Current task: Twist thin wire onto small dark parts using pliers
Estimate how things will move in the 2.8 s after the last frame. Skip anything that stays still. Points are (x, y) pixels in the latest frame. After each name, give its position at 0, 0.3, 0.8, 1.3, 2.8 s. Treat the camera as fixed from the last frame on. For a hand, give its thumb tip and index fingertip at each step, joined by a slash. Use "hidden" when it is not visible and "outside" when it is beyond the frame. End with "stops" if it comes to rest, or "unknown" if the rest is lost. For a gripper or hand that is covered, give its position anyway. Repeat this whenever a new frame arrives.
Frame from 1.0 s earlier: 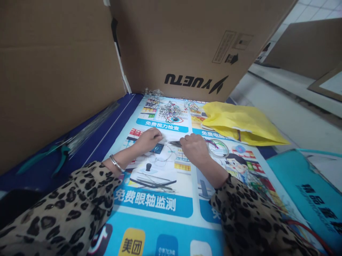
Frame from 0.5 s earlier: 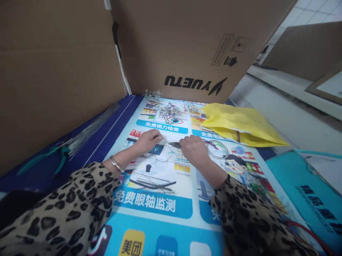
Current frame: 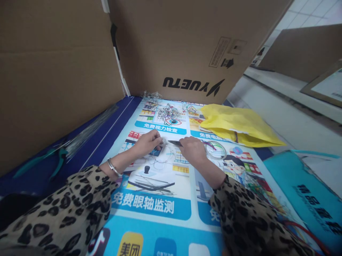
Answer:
small dark pointed pliers: (175, 143) (176, 142) (177, 142) (176, 143) (184, 145)
left hand: (162, 140)/(160, 141) (164, 142)/(162, 142) (165, 146)/(164, 149) (165, 144)/(164, 147) (162, 143)/(161, 145)
right hand: (182, 146)/(182, 145) (181, 145)/(182, 144) (180, 145)/(182, 145) (178, 145)/(182, 146) (188, 146)/(191, 147)

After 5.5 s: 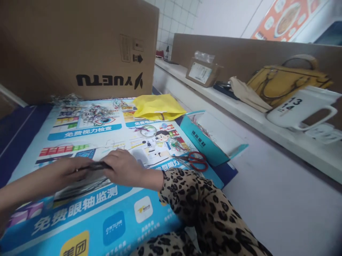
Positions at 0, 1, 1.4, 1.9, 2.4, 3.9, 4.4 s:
small dark pointed pliers: (99, 166) (179, 128) (184, 124) (177, 125) hidden (181, 138) (180, 135)
right hand: (100, 170)/(100, 166) (177, 134)/(176, 135) (180, 133)/(179, 132) (174, 135)/(173, 133) unknown

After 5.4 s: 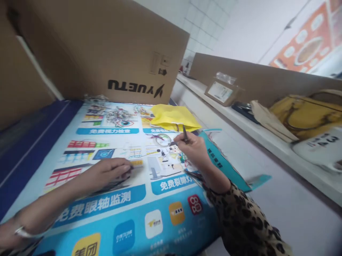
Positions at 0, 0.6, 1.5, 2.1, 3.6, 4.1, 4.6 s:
small dark pointed pliers: (185, 134) (135, 136) (122, 129) (124, 130) (120, 130) (123, 131) (122, 131)
thin wire strand: (171, 144) (117, 140) (113, 135) (112, 138) (109, 138) (114, 138) (113, 139)
small dark rod-shaped part: hidden (107, 147) (108, 131) (104, 136) stops
left hand: (130, 167)/(132, 174) (106, 145)/(113, 145) (104, 136)/(111, 139) (109, 137)/(108, 139) (110, 139)/(115, 132) (111, 136)/(111, 140) (112, 137)/(109, 140)
right hand: (180, 142)/(175, 140) (129, 138)/(122, 139) (118, 137)/(119, 139) (115, 138)/(118, 138) (109, 136)/(111, 137) (117, 136)/(119, 139) (116, 140)/(117, 140)

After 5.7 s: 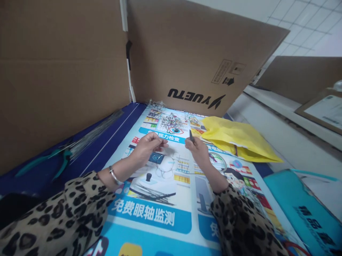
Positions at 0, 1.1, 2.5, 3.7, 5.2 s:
small dark pointed pliers: (191, 137) (179, 146) (173, 150) stops
thin wire strand: (176, 144) (173, 149) (166, 150) stops
small dark rod-shaped part: (163, 142) (167, 147) (159, 147) (163, 147) (163, 142)
left hand: (163, 139)/(159, 142) (170, 148)/(173, 148) (162, 143)/(165, 146) stops
right hand: (186, 140)/(186, 141) (174, 151)/(174, 154) (168, 153)/(169, 162) (166, 155)/(168, 164) (169, 154)/(172, 160)

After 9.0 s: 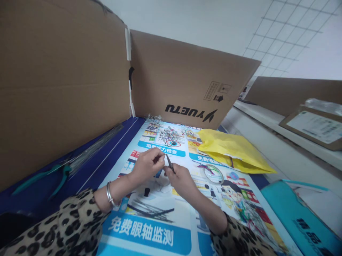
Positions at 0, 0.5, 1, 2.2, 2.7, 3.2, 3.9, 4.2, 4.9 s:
left hand: (160, 158)/(162, 161) (159, 158)/(162, 160) (157, 156)/(158, 160) (161, 160)/(161, 160) (163, 164)/(161, 166) (163, 164)/(161, 167) (163, 165)/(161, 168) (163, 166)/(161, 170) (164, 167)/(161, 171)
right hand: (165, 166)/(165, 175) (165, 167)/(166, 176) (164, 171)/(166, 178) (172, 162)/(172, 164) (170, 164)/(171, 165) (172, 165)/(171, 164) (173, 166)/(170, 166) stops

